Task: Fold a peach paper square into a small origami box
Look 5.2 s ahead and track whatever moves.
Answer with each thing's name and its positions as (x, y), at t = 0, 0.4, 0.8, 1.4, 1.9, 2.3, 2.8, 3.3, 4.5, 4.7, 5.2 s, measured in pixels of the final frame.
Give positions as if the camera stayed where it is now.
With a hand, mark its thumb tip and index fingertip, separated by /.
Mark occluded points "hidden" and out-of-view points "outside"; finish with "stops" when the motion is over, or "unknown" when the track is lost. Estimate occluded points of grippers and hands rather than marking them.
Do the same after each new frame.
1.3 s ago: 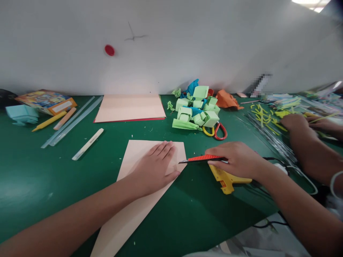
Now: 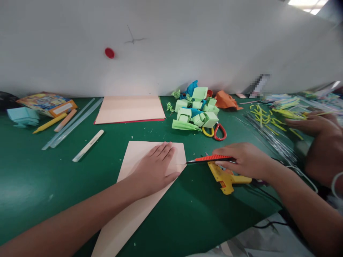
red utility knife: (212, 158) (218, 157) (229, 146) (226, 149) (219, 155) stops
folded peach paper square: (140, 193) (140, 193) (141, 194) (140, 193) (118, 175) (119, 171) (119, 174) (119, 175) (126, 185) stops
peach paper strip: hidden hidden hidden hidden hidden (160, 161) (158, 164) (158, 167) (166, 190) stops
left hand: (180, 172)/(176, 149) (180, 172)/(176, 149) (180, 171)/(175, 150) (170, 188)/(175, 170) (128, 198)/(156, 187) (123, 193)/(141, 189) (137, 188)/(137, 159) (126, 174)/(131, 155) (129, 189)/(138, 164) unknown
right hand: (217, 161)/(212, 159) (223, 162)/(218, 160) (239, 150)/(228, 141) (228, 154)/(223, 145) (171, 173)/(162, 161) (162, 178)/(154, 160) (161, 180)/(155, 163) (157, 187)/(151, 166) (158, 181)/(153, 161) (158, 180)/(153, 160) (157, 178)/(152, 159)

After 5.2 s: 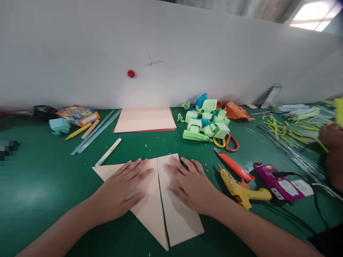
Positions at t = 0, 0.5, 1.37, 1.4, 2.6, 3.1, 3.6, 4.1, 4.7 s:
peach paper strip: (178, 197) (179, 197) (181, 195) (182, 195) (191, 178) (198, 175) (197, 177) (199, 183) (199, 182)
right hand: (171, 186)/(166, 166) (172, 185)/(166, 166) (175, 183)/(169, 165) (176, 184)/(169, 166) (184, 176)/(176, 163) (191, 173)/(182, 160) (191, 174)/(181, 163) (187, 166)/(182, 162) (180, 145)/(184, 148)

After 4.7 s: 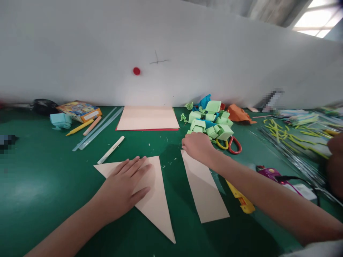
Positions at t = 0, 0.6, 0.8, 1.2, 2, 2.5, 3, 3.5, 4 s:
right hand: (184, 145)/(187, 149) (184, 145)/(182, 146) (184, 145)/(181, 146) (184, 144)/(183, 144) (225, 146)/(226, 147) (229, 164)/(227, 165) (228, 165)/(227, 168) (229, 164)/(226, 167) (229, 161)/(226, 161)

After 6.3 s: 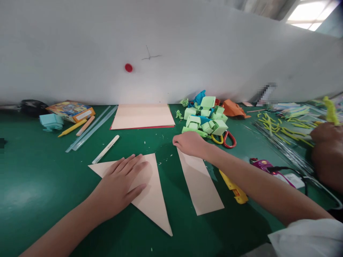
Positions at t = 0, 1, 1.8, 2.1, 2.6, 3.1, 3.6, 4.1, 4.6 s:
folded peach paper square: (143, 183) (143, 183) (143, 183) (143, 183) (143, 183) (140, 182) (139, 180) (144, 177) (146, 165)
left hand: (144, 184)/(148, 163) (144, 184)/(148, 163) (144, 183)/(148, 164) (144, 184)/(148, 164) (144, 183)/(148, 163) (134, 175)/(138, 158) (119, 179)/(126, 159) (114, 184)/(122, 160) (119, 173)/(124, 150)
right hand: (177, 143)/(177, 147) (179, 144)/(179, 147) (181, 143)/(173, 139) (186, 142)/(173, 138) (174, 176)/(155, 163) (162, 202)/(148, 198) (164, 197)/(152, 194) (172, 177)/(167, 174) (172, 184)/(168, 158)

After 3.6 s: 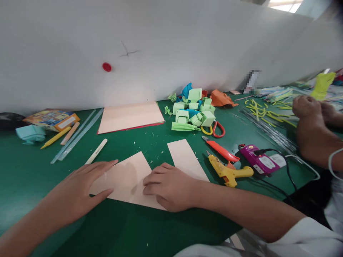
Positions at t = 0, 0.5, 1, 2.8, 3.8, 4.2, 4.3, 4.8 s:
folded peach paper square: (131, 182) (135, 178) (137, 167) (137, 172) (137, 163) (145, 166) (144, 168) (145, 174)
left hand: (110, 184)/(115, 163) (106, 189)/(111, 164) (109, 178)/(112, 155) (121, 199)/(134, 170) (106, 188)/(121, 174) (126, 202)/(140, 183) (128, 199)/(144, 185) (123, 184)/(125, 194)
right hand: (156, 195)/(145, 194) (163, 175)/(158, 173) (163, 182)/(156, 157) (168, 184)/(154, 170) (159, 182)/(152, 181) (157, 187)/(145, 186) (156, 189)/(142, 180) (165, 192)/(145, 191)

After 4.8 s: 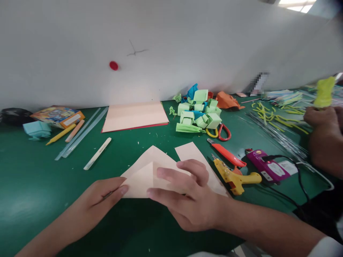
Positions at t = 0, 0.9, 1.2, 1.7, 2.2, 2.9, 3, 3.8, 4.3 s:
folded peach paper square: (150, 176) (153, 175) (152, 173) (152, 172) (152, 171) (154, 170) (153, 170) (152, 169) (151, 173)
left hand: (127, 185)/(128, 194) (140, 201)/(154, 188) (136, 195)/(156, 184) (131, 196)/(156, 183) (124, 198)/(154, 181) (130, 194)/(153, 178) (130, 194)/(153, 178) (122, 187)/(142, 177) (132, 197)/(150, 183)
right hand: (171, 196)/(150, 194) (158, 199)/(150, 177) (158, 198)/(150, 173) (160, 196)/(151, 174) (160, 190)/(151, 169) (160, 189)/(151, 168) (160, 189)/(150, 168) (163, 187)/(152, 170) (163, 189)/(153, 175)

